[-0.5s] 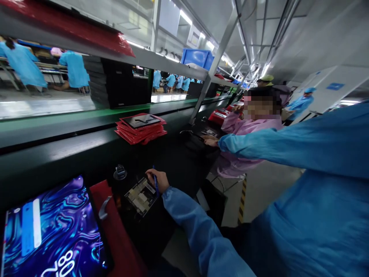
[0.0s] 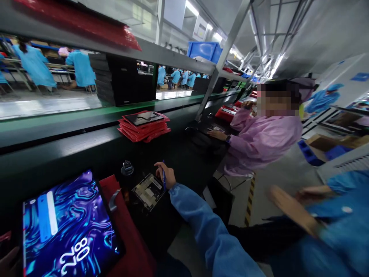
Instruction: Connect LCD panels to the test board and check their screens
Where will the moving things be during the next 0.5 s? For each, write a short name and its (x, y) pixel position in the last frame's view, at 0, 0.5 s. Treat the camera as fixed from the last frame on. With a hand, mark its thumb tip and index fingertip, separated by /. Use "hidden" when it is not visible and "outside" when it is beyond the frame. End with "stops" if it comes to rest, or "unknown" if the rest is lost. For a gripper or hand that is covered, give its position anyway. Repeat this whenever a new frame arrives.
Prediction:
blue pen: (164, 179) (116, 240)
right hand: (156, 165)/(155, 166) (103, 234)/(92, 220)

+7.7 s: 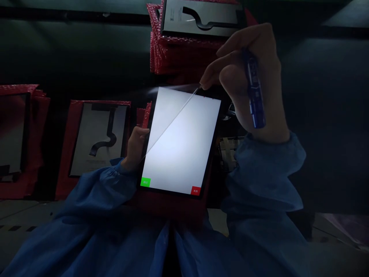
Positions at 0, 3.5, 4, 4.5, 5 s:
blue pen: (254, 88) (241, 155) (241, 155) stops
right hand: (216, 76)/(215, 59) (241, 141)/(236, 138) stops

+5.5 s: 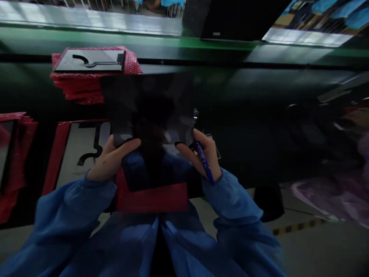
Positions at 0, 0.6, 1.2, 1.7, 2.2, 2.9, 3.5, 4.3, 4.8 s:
LCD panel with black flex cable: (153, 131) (149, 173) (152, 159) (152, 159) (152, 159) (152, 159) (123, 156) (78, 155) (83, 152)
red bubble-wrap sleeve: (152, 173) (152, 173) (152, 173) (152, 173) (152, 173) (152, 173) (125, 161) (79, 161) (83, 155)
blue pen: (204, 161) (203, 127) (207, 145) (194, 155) (202, 148) (194, 149) (194, 148) (195, 169) (195, 186)
orange test ribbon cable: hidden hidden (188, 142) (178, 149) (183, 144) (176, 146) (175, 147) (168, 154) (168, 154)
left hand: (137, 137)/(134, 137) (121, 153)/(147, 153) (132, 149)/(146, 136) (172, 151)/(172, 153) (131, 136)/(136, 144) (126, 158)/(127, 162) (99, 148)/(99, 145) (57, 155)/(51, 159) (104, 143)/(105, 137)
right hand: (174, 145)/(177, 143) (190, 121)/(203, 99) (188, 143)/(198, 138) (176, 152)/(187, 145) (183, 142)/(193, 140) (177, 144)/(187, 142) (177, 142)/(188, 142) unknown

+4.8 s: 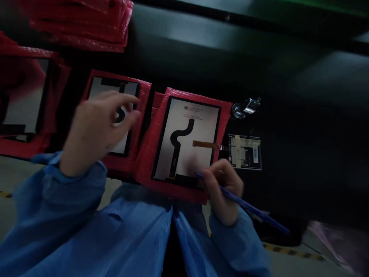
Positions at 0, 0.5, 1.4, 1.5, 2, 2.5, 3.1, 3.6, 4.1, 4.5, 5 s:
blue pen: (242, 203) (219, 197) (197, 196) (226, 196) (250, 155) (240, 145) (241, 147) (238, 151) (234, 150) (229, 150) (227, 148)
orange test ribbon cable: (206, 145) (206, 145) (206, 145) (206, 145) (217, 151) (216, 135) (215, 137) (214, 139) hidden hidden hidden
left hand: (138, 111)/(139, 104) (191, 119)/(190, 122) (200, 115)/(203, 136) (202, 121)/(199, 139) (197, 122)/(199, 133) (204, 132)/(200, 140) (201, 135)/(199, 141) stops
right hand: (206, 168)/(211, 182) (182, 167)/(194, 183) (190, 180)/(214, 163) (214, 172)/(219, 158) (223, 144)/(238, 147) (212, 132)/(226, 136) (213, 135)/(225, 138) (212, 133)/(223, 142) (211, 132)/(221, 143) (209, 133)/(220, 143) (209, 134)/(220, 145)

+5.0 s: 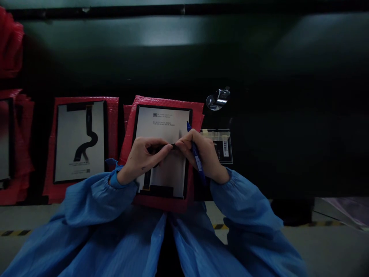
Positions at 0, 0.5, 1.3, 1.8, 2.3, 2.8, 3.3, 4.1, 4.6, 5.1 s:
blue pen: (196, 153) (196, 154) (196, 155) (195, 156) (195, 155) (194, 155) (193, 157) (197, 154) (207, 152) (170, 198)
orange test ribbon cable: hidden hidden hidden hidden hidden hidden hidden hidden (183, 151) (192, 139)
left hand: (172, 146)/(172, 152) (173, 146)/(172, 151) (173, 146)/(172, 152) (173, 147)/(172, 152) (173, 147)/(172, 152) (173, 147)/(172, 151) (171, 149)/(171, 151) (176, 151)/(173, 156) (177, 152)/(175, 150) (135, 183)/(126, 189)
right hand: (175, 143)/(190, 150) (176, 143)/(190, 151) (178, 142)/(189, 151) (178, 143)/(187, 153) (178, 143)/(186, 152) (178, 144)/(184, 153) (176, 147)/(181, 151) (176, 150)/(188, 151) (184, 142)/(186, 141) (156, 199)/(150, 185)

